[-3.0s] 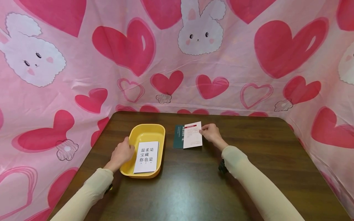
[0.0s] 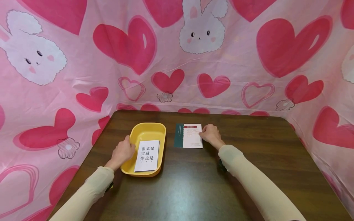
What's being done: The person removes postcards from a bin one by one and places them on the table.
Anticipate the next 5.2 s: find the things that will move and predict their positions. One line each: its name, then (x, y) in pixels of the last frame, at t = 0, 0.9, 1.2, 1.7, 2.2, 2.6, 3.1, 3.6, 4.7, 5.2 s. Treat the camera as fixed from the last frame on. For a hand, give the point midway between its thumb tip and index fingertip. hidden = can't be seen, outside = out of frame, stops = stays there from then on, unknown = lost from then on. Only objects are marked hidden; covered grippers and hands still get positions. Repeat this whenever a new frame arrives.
right hand: (201, 135) (201, 135) (201, 135) (200, 132) (194, 128) (186, 122) (169, 119) (151, 132) (147, 151) (150, 151)

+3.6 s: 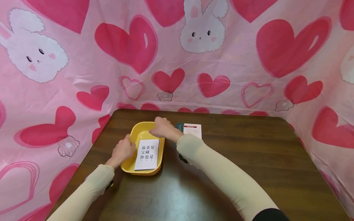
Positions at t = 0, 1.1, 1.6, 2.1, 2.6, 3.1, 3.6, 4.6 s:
white postcard with large black characters: (147, 154) (146, 154) (146, 155) (144, 155) (144, 155) (144, 154) (146, 151) (152, 146)
right hand: (151, 130) (147, 150) (150, 150) (149, 149) (149, 148) (149, 146) (149, 140) (155, 135)

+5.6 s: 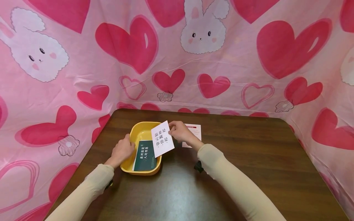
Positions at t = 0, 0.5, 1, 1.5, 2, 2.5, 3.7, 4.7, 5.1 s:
white postcard with large black characters: (163, 139) (172, 135) (183, 133) (192, 133) (199, 133) stops
right hand: (167, 130) (178, 128) (190, 128) (201, 129) (207, 130) stops

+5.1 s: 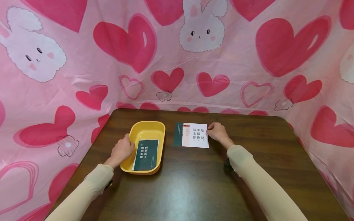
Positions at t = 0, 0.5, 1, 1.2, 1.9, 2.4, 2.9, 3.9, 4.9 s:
right hand: (209, 131) (203, 124) (188, 114) (181, 113) (158, 117) (147, 132) (149, 143) (147, 150) (147, 152)

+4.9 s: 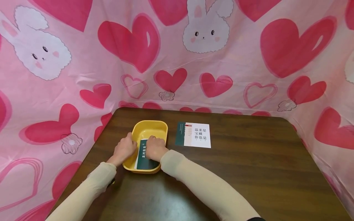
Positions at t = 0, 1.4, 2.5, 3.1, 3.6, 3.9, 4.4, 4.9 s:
dark green postcard with white characters: (148, 154) (142, 152) (148, 142) (155, 137) (163, 133) (168, 131) (179, 129) (189, 130)
right hand: (149, 150) (149, 142) (152, 140) (160, 134) (169, 129) (176, 127) (187, 126) (199, 127)

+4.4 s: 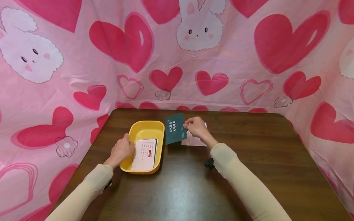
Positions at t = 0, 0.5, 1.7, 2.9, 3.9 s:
dark green postcard with white characters: (176, 129) (185, 129) (205, 131) (206, 133) (206, 134)
right hand: (184, 125) (196, 126) (214, 130) (215, 134) (216, 136)

